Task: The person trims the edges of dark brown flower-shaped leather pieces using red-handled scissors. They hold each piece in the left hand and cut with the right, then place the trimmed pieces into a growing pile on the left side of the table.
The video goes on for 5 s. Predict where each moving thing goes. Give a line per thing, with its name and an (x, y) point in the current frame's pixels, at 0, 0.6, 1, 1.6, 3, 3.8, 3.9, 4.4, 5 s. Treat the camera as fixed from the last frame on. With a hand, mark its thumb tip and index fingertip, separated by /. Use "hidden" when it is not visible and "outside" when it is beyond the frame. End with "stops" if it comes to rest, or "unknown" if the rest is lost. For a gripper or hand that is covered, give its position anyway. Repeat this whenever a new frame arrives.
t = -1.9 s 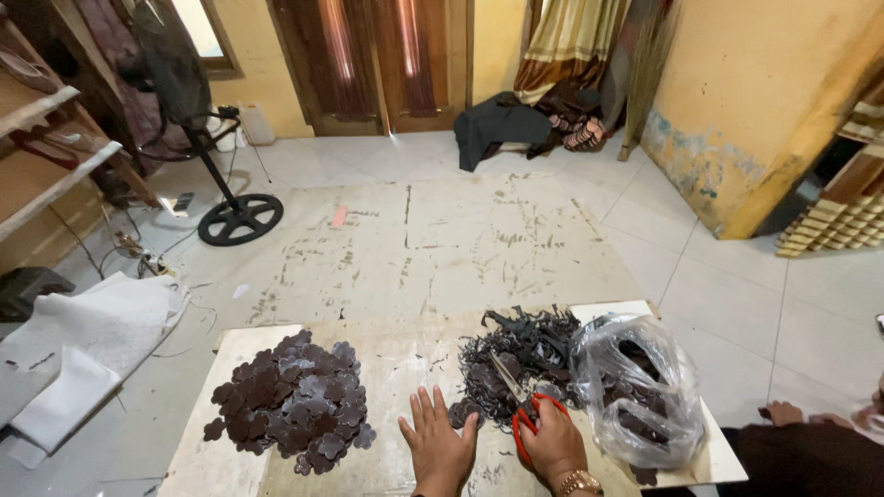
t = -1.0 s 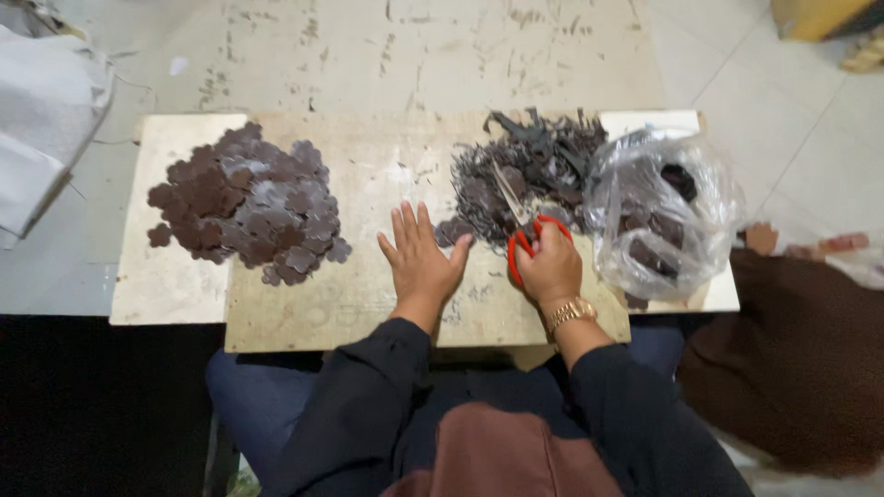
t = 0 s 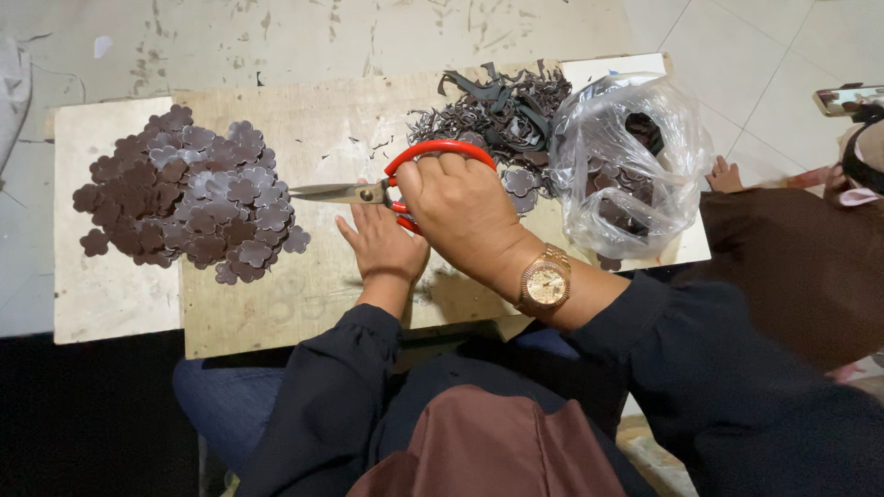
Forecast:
red-handled scissors: (389, 193) (500, 203) stops
left hand: (421, 220)/(375, 189) (441, 217)/(389, 177) (436, 219)/(422, 201) (421, 256)/(413, 240) (445, 243)/(422, 222) (437, 238)/(413, 214) (438, 239)/(412, 211) (453, 230)/(422, 185) (458, 229)/(418, 180)
right hand: (419, 192)/(422, 187) (484, 223)/(505, 213) (490, 230)/(505, 217) stops

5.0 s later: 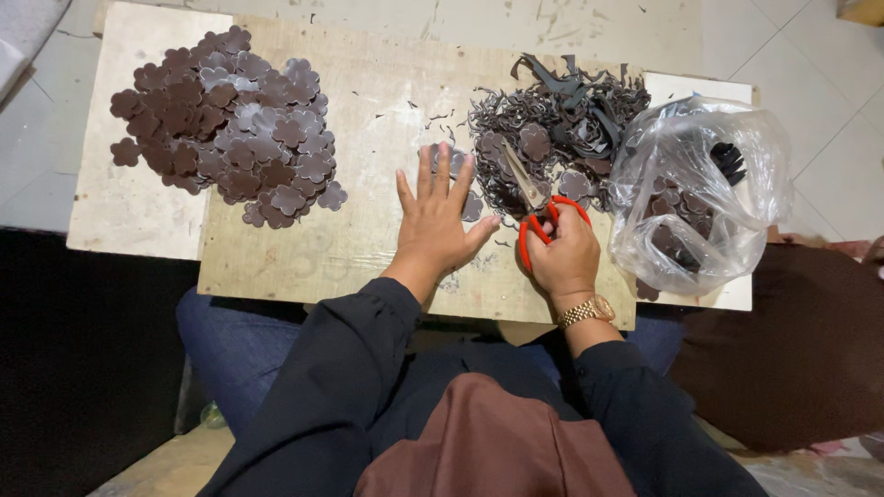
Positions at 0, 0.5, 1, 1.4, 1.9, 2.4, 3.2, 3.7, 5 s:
red-handled scissors: (539, 204) (537, 204) (538, 207) (540, 207) (537, 212) (516, 259) stops
small bunch of brown leather flowers: hidden hidden hidden hidden hidden (534, 142) (547, 152) (551, 184) (535, 219)
left hand: (496, 218)/(467, 158) (500, 221)/(466, 157) (493, 211)/(448, 149) (479, 204)/(419, 150) (464, 231)/(405, 178) (466, 237)/(432, 179) (482, 222)/(440, 173) (479, 221)/(439, 171) (466, 222)/(428, 174)
right hand: (530, 227)/(547, 213) (531, 229)/(547, 217) (528, 227)/(545, 213) (526, 227)/(543, 216) (523, 233)/(541, 223) (516, 293)/(536, 259) (523, 152)/(557, 131) (559, 178)/(566, 171) (525, 218)/(533, 207)

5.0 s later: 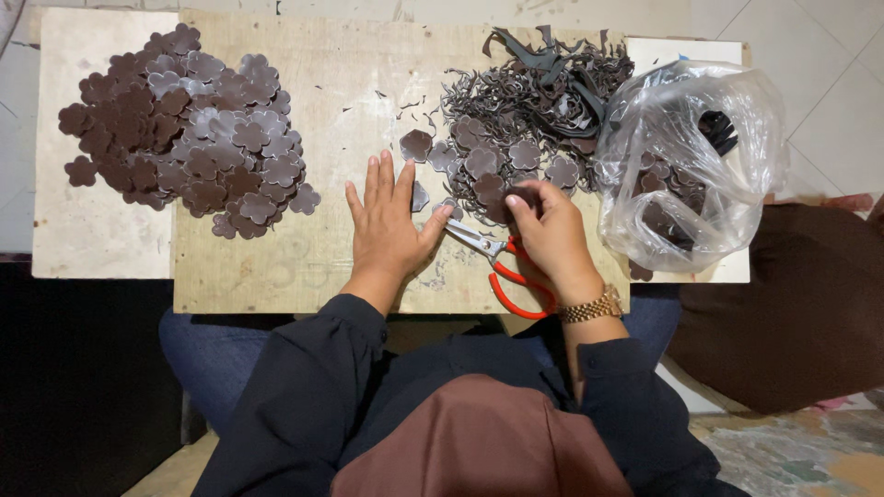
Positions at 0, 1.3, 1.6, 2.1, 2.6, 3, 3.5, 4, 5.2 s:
brown pentagonal leather piece: (416, 145) (416, 145) (416, 145) (450, 139) hidden hidden hidden hidden hidden
small bunch of brown leather flowers: (522, 199) (499, 157) hidden hidden hidden hidden hidden hidden hidden
left hand: (450, 208)/(407, 162) (416, 184)/(406, 184) (418, 214)/(373, 168) (431, 210)/(399, 166) (439, 217)/(408, 172) (436, 211)/(409, 176) (430, 217)/(406, 166) (431, 207)/(411, 178) (420, 231)/(378, 179)
right hand: (511, 199)/(519, 187) (491, 159)/(503, 152) (429, 161)/(431, 135) (454, 135)/(459, 124) (451, 162)/(464, 130) (498, 135)/(504, 132) (483, 164)/(492, 142) (508, 154)/(522, 143) (473, 189)/(476, 180)

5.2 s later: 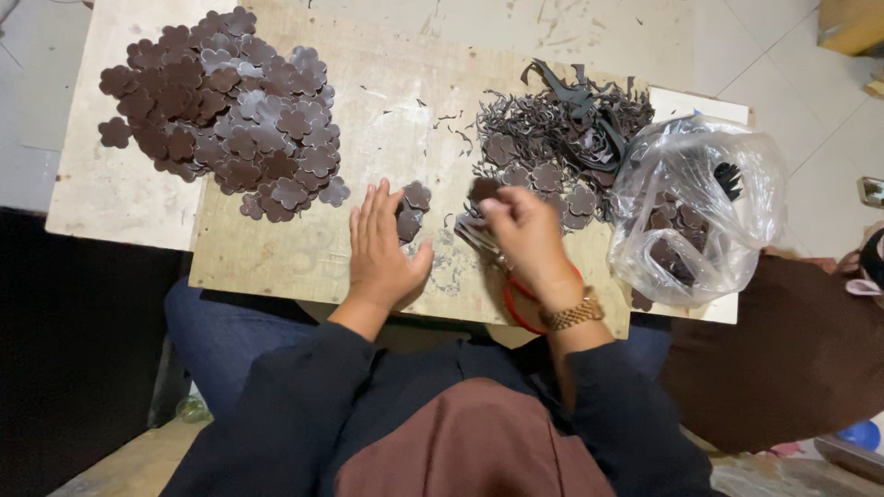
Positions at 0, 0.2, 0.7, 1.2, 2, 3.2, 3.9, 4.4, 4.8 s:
left hand: (429, 239)/(397, 183) (433, 255)/(393, 187) (449, 231)/(433, 180) (460, 230)/(429, 181) (455, 232)/(459, 217) (445, 227)/(435, 223) (446, 229)/(435, 227) (451, 224)/(441, 188) (453, 229)/(432, 172)
right hand: (485, 206)/(488, 198) (463, 212)/(465, 195) (510, 188)/(526, 163) (514, 194)/(519, 190) (499, 238)/(497, 228) (488, 267)/(496, 251) (520, 173)/(522, 168) (563, 172)/(578, 165) (500, 195)/(494, 191)

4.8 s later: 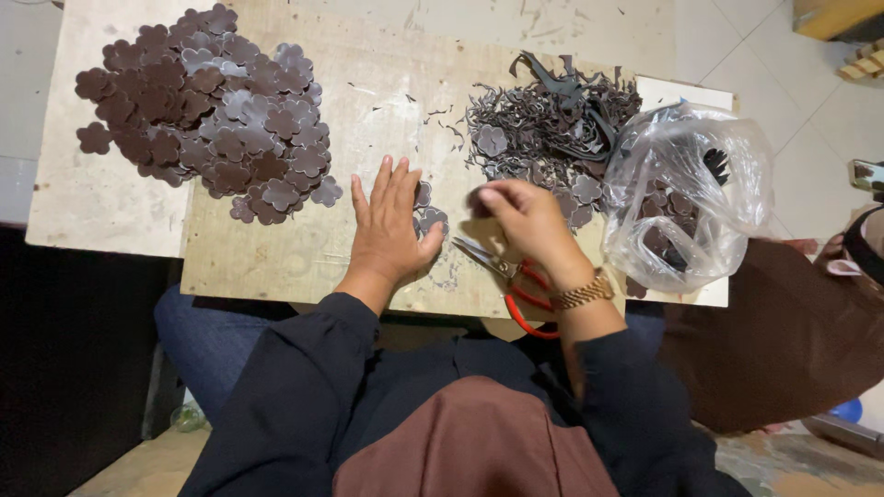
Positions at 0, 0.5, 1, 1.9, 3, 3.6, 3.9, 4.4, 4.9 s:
brown leather flower piece: (492, 141) (493, 148) (504, 147) (504, 147) (504, 150) (513, 150) (460, 199) (442, 213) (442, 213)
left hand: (442, 225)/(419, 168) (440, 229)/(453, 188) (441, 221)/(427, 195) (444, 228)/(434, 195) (459, 233)/(444, 192) (443, 225)/(434, 197) (454, 234)/(431, 168) (449, 229)/(433, 181) (447, 230)/(433, 183)
right hand: (488, 189)/(482, 185) (484, 150)/(489, 125) (546, 146)/(554, 142) (550, 228)/(571, 220) (493, 150)/(499, 130) (502, 145)/(517, 132) (471, 199)/(475, 191) (501, 186)/(520, 165) (544, 154)/(563, 125)

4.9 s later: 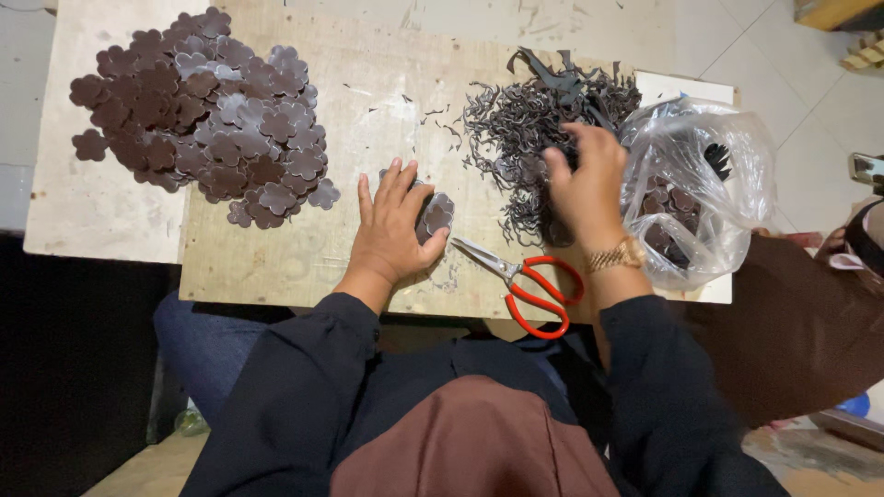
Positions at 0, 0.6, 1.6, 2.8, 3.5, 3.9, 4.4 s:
clear plastic bag of leather pieces: (693, 193) (693, 193) (693, 193) (736, 216) stops
heap of dark leather trimmings: (547, 131) (558, 120) (552, 150) (549, 165) (549, 165) (561, 158) (578, 143)
left hand: (446, 230)/(431, 183) (446, 234)/(436, 193) (434, 246)/(420, 207) (432, 243)/(420, 206) (430, 247)/(417, 209) (434, 241)/(422, 202) (437, 233)/(426, 199)
right hand: (543, 151)/(561, 122) (470, 153)/(469, 125) (530, 65)/(588, 27) (641, 148)/(655, 133) (600, 93)/(617, 89) (475, 222)/(486, 172) (595, 211)/(588, 199)

